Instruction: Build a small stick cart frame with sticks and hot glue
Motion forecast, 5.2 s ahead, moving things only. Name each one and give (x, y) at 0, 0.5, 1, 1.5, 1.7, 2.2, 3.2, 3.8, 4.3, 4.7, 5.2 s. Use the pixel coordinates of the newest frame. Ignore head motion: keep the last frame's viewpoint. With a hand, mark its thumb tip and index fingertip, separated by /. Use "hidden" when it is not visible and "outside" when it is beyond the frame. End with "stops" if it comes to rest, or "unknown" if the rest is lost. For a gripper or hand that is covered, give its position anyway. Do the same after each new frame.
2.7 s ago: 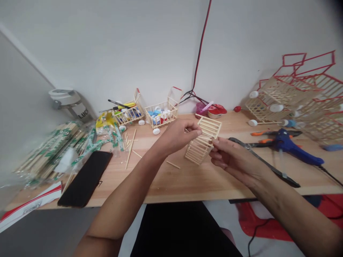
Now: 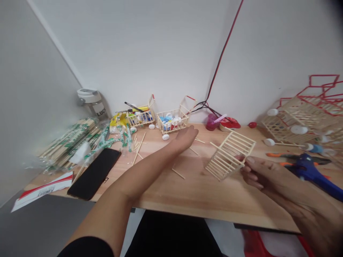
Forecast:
left hand: (194, 135)/(196, 138) (187, 132)/(190, 134) (225, 139)/(231, 144) (231, 141)/(238, 145) (220, 138)/(229, 140) (220, 143)/(226, 147) (218, 140)/(218, 147) (226, 144)/(218, 150) (226, 147)/(222, 149) (225, 145)/(223, 149) (224, 145)/(220, 150)
right hand: (243, 158)/(243, 167) (251, 167)/(250, 182) (286, 144)/(266, 140) (245, 150)/(248, 157) (243, 151)/(248, 158) (237, 149)/(250, 158) (236, 149)/(249, 156) (233, 150)/(246, 157) (255, 144)/(270, 157) (248, 160)/(249, 172) (241, 159)/(249, 167)

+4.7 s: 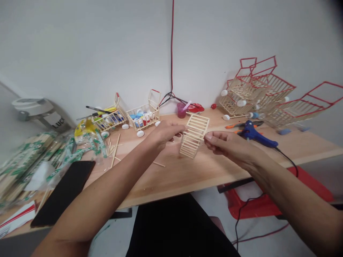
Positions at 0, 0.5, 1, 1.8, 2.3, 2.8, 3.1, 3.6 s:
left hand: (188, 128)/(188, 132) (188, 128)/(185, 134) (187, 129)/(185, 133) (186, 127)/(184, 133) (189, 129)/(186, 133) (190, 127)/(189, 133) (187, 122)/(185, 119) (196, 130)/(198, 135)
right hand: (204, 136)/(209, 145) (199, 136)/(208, 142) (200, 134)/(207, 137) (199, 133)/(204, 136) (198, 133)/(205, 135) (199, 133)/(207, 136) (199, 133)/(208, 137) (200, 132)/(204, 136)

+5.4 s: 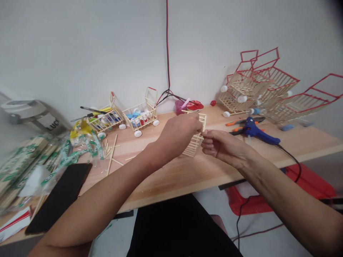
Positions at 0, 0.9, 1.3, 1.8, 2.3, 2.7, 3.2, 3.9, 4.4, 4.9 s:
wooden stick cart frame: (194, 135) (193, 133) (194, 132) (195, 131) (195, 131) (196, 130) (197, 129) (197, 129) stops
left hand: (198, 128)/(198, 136) (182, 122)/(181, 126) (191, 131)/(187, 131) (191, 133)/(184, 135) (191, 135)/(181, 140) (189, 133)/(180, 141) (189, 135)/(186, 141) (191, 134)/(183, 142) (190, 135)/(188, 139) (190, 135)/(186, 140)
right hand: (200, 134)/(208, 138) (200, 132)/(209, 137) (200, 132)/(209, 137) (199, 135)/(210, 139) (200, 138)/(210, 141) (200, 137)/(210, 141) (202, 138)/(214, 143) stops

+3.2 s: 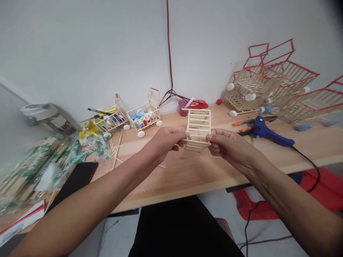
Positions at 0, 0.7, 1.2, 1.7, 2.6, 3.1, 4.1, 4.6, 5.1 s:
wooden stick cart frame: (198, 130) (199, 129) (200, 129) (201, 128) (203, 128) (207, 126) (167, 109) stops
left hand: (191, 135)/(187, 142) (193, 135)/(185, 143) (192, 136)/(189, 140) (191, 135)/(188, 141) (193, 137)/(188, 143) (201, 145)/(195, 139) (161, 125)/(159, 124) stops
right hand: (203, 139)/(217, 144) (202, 140)/(214, 143) (204, 140)/(215, 142) (204, 140)/(216, 144) (204, 140)/(219, 146) (215, 141)/(222, 146) (262, 125)/(272, 147) (222, 122)/(225, 131) (202, 109)/(207, 119)

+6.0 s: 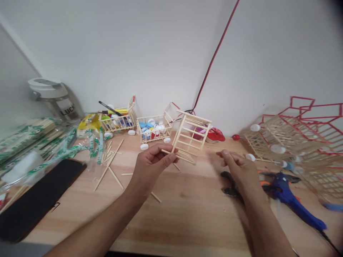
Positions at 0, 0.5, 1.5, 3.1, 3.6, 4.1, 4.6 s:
wooden stick cart frame: (191, 138) (194, 141) (195, 144) stops
blue hot glue gun: (289, 196) (289, 196) outside (245, 193) stops
left hand: (177, 154)/(174, 151) (179, 157)/(176, 152) (182, 159)/(178, 155) (182, 162)/(180, 159) stops
right hand: (223, 151)/(223, 164) (294, 190)/(295, 180) (313, 198)/(303, 205) (227, 209)/(223, 203) (227, 207)/(224, 203) (228, 208)/(226, 207) (225, 209)/(226, 209)

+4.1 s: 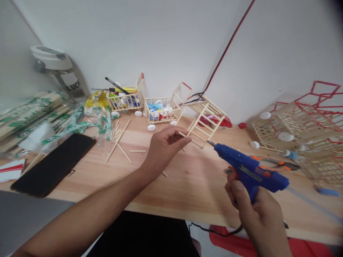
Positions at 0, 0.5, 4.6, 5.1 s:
wooden stick cart frame: (206, 121) (205, 121) (204, 131) (204, 132)

